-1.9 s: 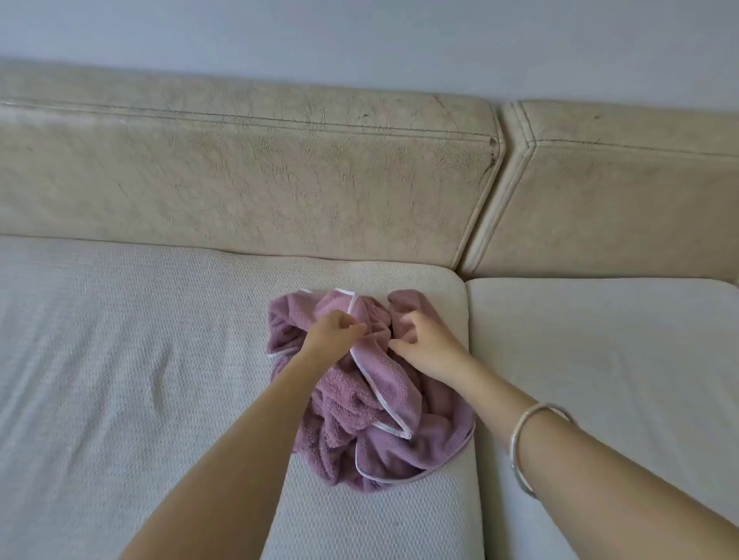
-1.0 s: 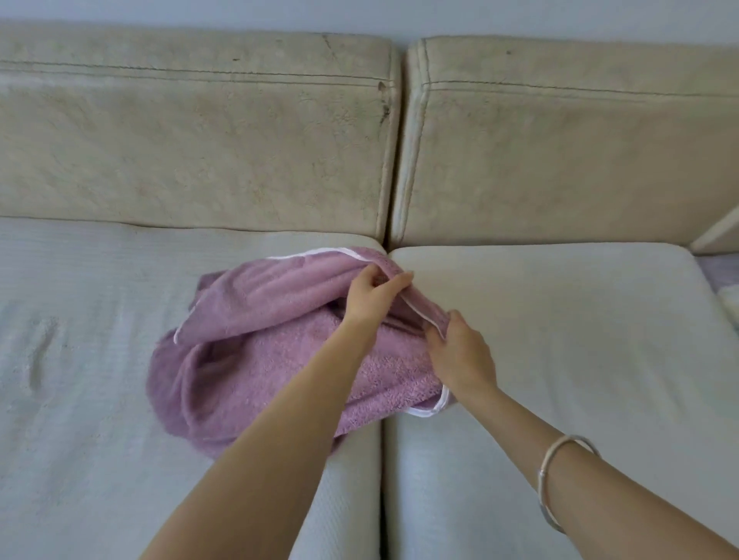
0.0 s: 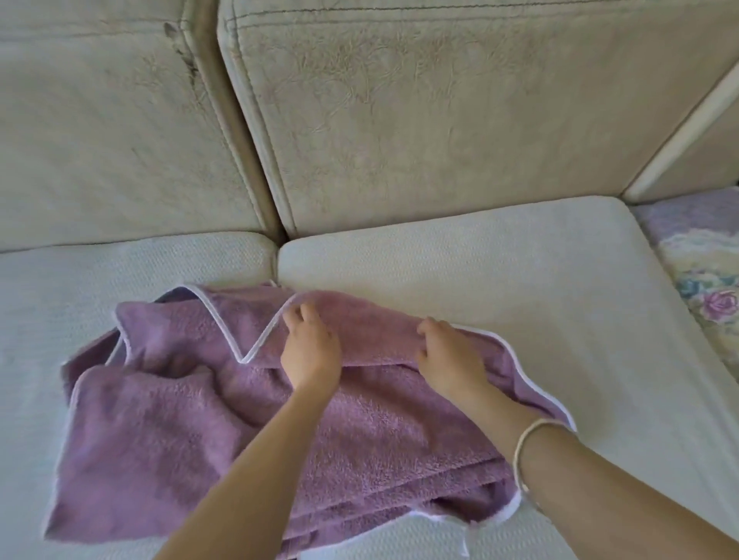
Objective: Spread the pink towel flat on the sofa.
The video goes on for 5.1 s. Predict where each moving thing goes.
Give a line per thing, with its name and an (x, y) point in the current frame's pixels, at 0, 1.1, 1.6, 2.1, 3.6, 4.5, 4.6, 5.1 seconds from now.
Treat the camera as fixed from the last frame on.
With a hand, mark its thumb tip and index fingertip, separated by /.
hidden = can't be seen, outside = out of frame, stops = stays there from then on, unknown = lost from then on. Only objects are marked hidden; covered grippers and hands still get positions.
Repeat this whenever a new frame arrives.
pink towel with white trim: (329, 421) (383, 342) (468, 315) (387, 318) (455, 371) (420, 376) (414, 372) (395, 376)
left hand: (319, 327)/(309, 306) (419, 223)/(426, 178) (509, 206)/(532, 145) (501, 298)/(492, 295) (600, 536)/(594, 526) (567, 487)/(521, 463) (521, 485)/(498, 447) (476, 552)/(462, 542)
right hand: (421, 339)/(421, 327) (527, 196)/(527, 183) (570, 198)/(577, 172) (529, 294)/(533, 271) (666, 465)/(657, 465) outside outside (529, 394)/(543, 405)

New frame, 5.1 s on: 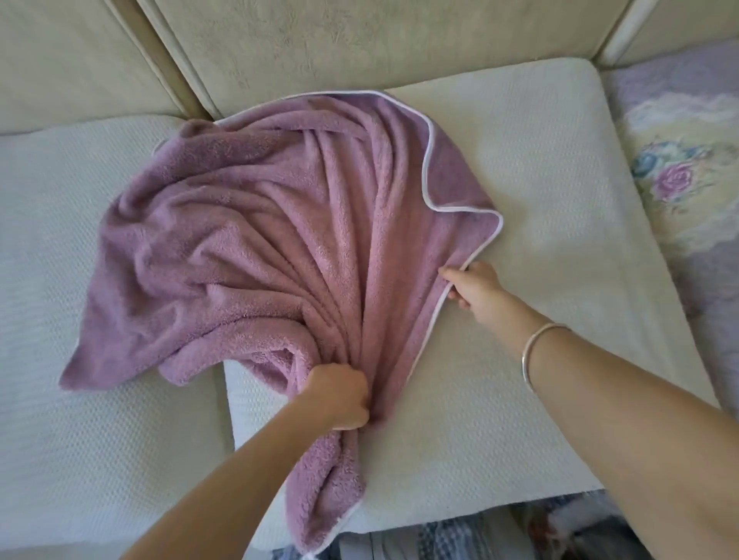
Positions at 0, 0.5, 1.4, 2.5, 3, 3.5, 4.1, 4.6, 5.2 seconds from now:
pink towel with white trim: (289, 248) (281, 272) (283, 282) (335, 261) (437, 277) (478, 276) (428, 283) (505, 237) (468, 232)
left hand: (360, 398)/(356, 394) (449, 311)/(418, 304) (387, 268)/(396, 265) (445, 299)/(448, 276) (575, 287)/(568, 281) (502, 168)/(493, 149) (450, 154)/(435, 164) (530, 65)/(520, 49) (453, 131)/(442, 131)
right hand: (438, 270)/(445, 277) (461, 428)/(456, 425) (403, 240)/(403, 227) (542, 187)/(549, 194) (722, 234)/(720, 244) (640, 237)/(628, 238) (534, 146)/(533, 134) (593, 95)/(614, 77) (557, 112)/(560, 89)

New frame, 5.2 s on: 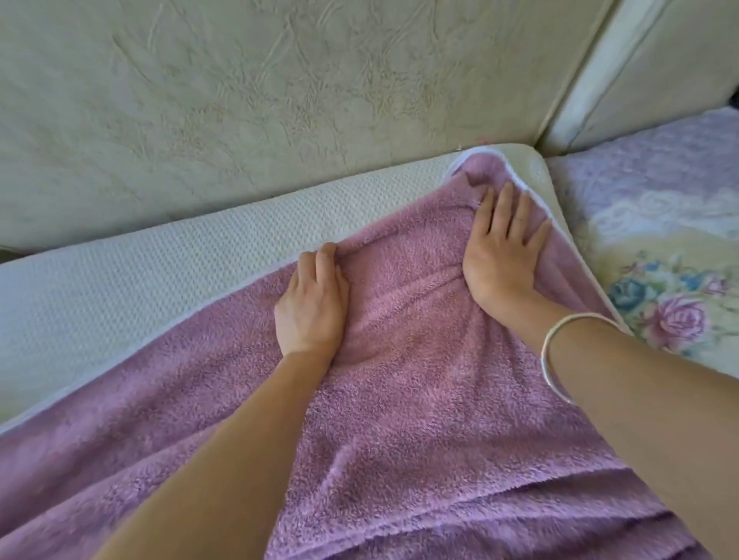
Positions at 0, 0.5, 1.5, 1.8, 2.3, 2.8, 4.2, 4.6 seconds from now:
pink towel with white trim: (369, 439) (303, 445) (402, 374) (424, 355) (344, 384) (327, 487) outside outside
left hand: (339, 270)/(331, 262) (245, 299)/(225, 278) (403, 199)/(392, 180) (413, 185)/(405, 178) (524, 381)/(518, 354) outside outside outside
right hand: (493, 229)/(495, 192) (397, 219)/(373, 205) (524, 168)/(540, 139) (554, 125)/(557, 94) (563, 350)/(553, 312) outside outside outside

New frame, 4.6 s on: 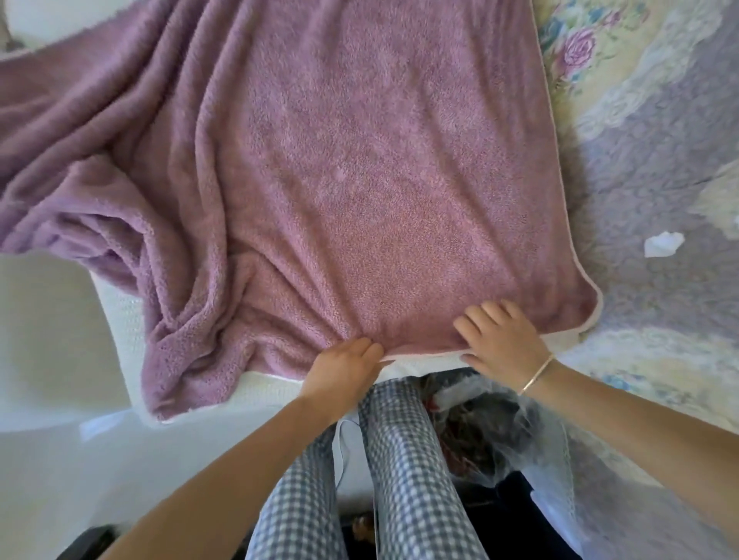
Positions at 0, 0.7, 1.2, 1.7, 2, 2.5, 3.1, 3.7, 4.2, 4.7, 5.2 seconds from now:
pink towel with white trim: (289, 173) (246, 196) (210, 211) (231, 186) (175, 192) (63, 226) (12, 223) (38, 232) outside (18, 293) outside
left hand: (378, 365)/(368, 373) (236, 406)/(237, 377) (190, 378)/(191, 373) (167, 297)/(157, 314) (55, 301)/(47, 300) outside outside outside outside outside outside
right hand: (474, 362)/(470, 327) (362, 392)/(344, 371) (310, 398)/(299, 372) (171, 320)/(196, 293) (175, 322)/(185, 300) (38, 387)/(69, 344) (81, 392)/(90, 402) outside outside outside outside

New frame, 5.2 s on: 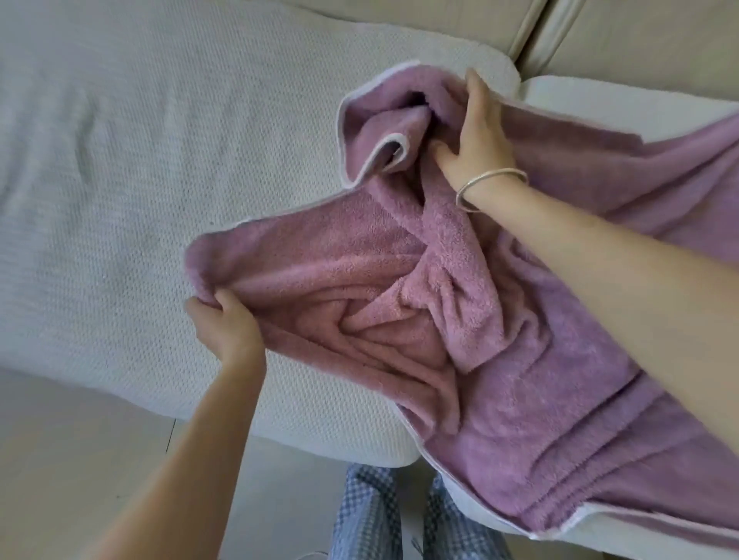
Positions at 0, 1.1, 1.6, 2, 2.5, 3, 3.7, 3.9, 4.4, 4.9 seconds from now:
pink towel with white trim: (508, 312) (424, 308) (407, 255) (360, 241) (358, 228) (319, 196) (358, 213) (359, 217) (355, 177) (382, 170)
left hand: (216, 292)/(227, 299) (161, 349)/(144, 339) (262, 249)/(254, 246) (146, 262)/(145, 270) (232, 171)/(226, 148) (195, 126)/(195, 132) (281, 54)/(282, 58) (284, 97)/(288, 85) (231, 42)/(226, 35) (284, 47)/(283, 42)
right hand: (440, 138)/(468, 76) (244, 373)/(265, 379) (316, 211)/(308, 190) (193, 216)/(183, 207) (314, 125)/(296, 88) (232, 68)/(231, 64) (326, 86)/(331, 80) (341, 104)/(351, 96) (331, 40)/(336, 29) (376, 46)/(383, 38)

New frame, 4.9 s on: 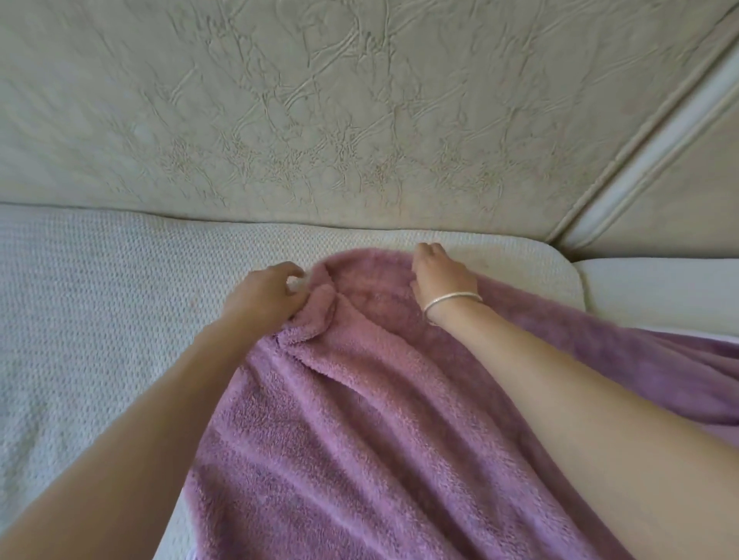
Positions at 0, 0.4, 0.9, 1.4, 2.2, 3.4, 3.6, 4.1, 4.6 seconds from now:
pink towel with white trim: (462, 427) (432, 424) (429, 416) (417, 363) (404, 380) (647, 456) (679, 438) (642, 411) outside
left hand: (307, 288)/(301, 274) (268, 230)/(259, 224) (315, 301)/(301, 263) (298, 225)/(283, 220) (268, 243)/(263, 199) (578, 308)/(569, 293) (571, 245)/(563, 238) (583, 274)/(565, 254) (679, 238)/(673, 225)
right hand: (418, 270)/(419, 255) (420, 235)/(421, 218) (386, 280)/(373, 238) (382, 273)/(371, 230) (383, 259)/(384, 274) (687, 302)/(661, 290) (697, 242)/(672, 233) outside outside

